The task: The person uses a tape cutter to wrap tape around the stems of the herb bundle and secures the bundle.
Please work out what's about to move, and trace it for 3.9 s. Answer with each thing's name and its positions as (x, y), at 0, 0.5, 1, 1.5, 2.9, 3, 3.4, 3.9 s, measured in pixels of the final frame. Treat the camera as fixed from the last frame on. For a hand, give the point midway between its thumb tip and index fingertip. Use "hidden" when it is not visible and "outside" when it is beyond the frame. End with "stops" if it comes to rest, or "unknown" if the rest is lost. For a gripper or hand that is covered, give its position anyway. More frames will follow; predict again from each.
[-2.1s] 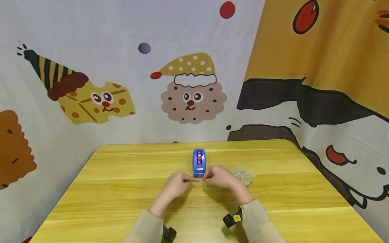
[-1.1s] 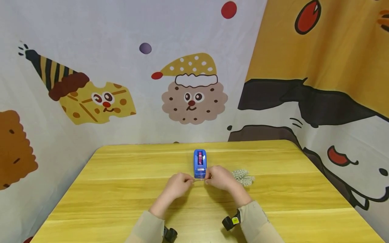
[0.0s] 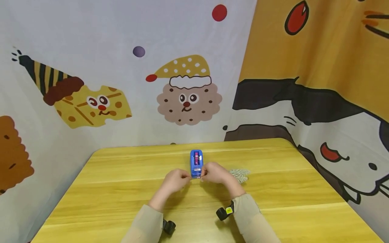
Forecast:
left hand: (191, 181) (191, 179) (191, 178) (191, 179) (187, 172) (187, 168) (190, 155) (193, 155)

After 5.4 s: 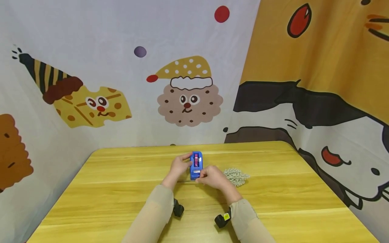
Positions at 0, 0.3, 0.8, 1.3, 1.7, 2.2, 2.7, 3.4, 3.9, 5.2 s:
dried herb bundle: (232, 178) (231, 177) (231, 177) (232, 178) (232, 177) (235, 173) stops
left hand: (193, 157) (193, 158) (193, 158) (193, 158) (193, 157) (187, 168) (188, 177) stops
right hand: (200, 183) (199, 183) (200, 183) (200, 185) (200, 185) (202, 181) (202, 178) (199, 177) (201, 179) (198, 173)

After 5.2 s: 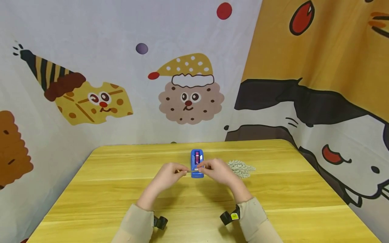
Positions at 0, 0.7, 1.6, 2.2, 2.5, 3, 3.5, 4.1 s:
dried herb bundle: (236, 169) (236, 169) (234, 167) (236, 170) (239, 174) (240, 181) stops
left hand: (189, 172) (189, 172) (189, 171) (189, 174) (190, 177) (190, 188) (189, 194) (186, 196)
right hand: (199, 170) (199, 173) (200, 172) (199, 173) (203, 177) (206, 188) (206, 192) (206, 192)

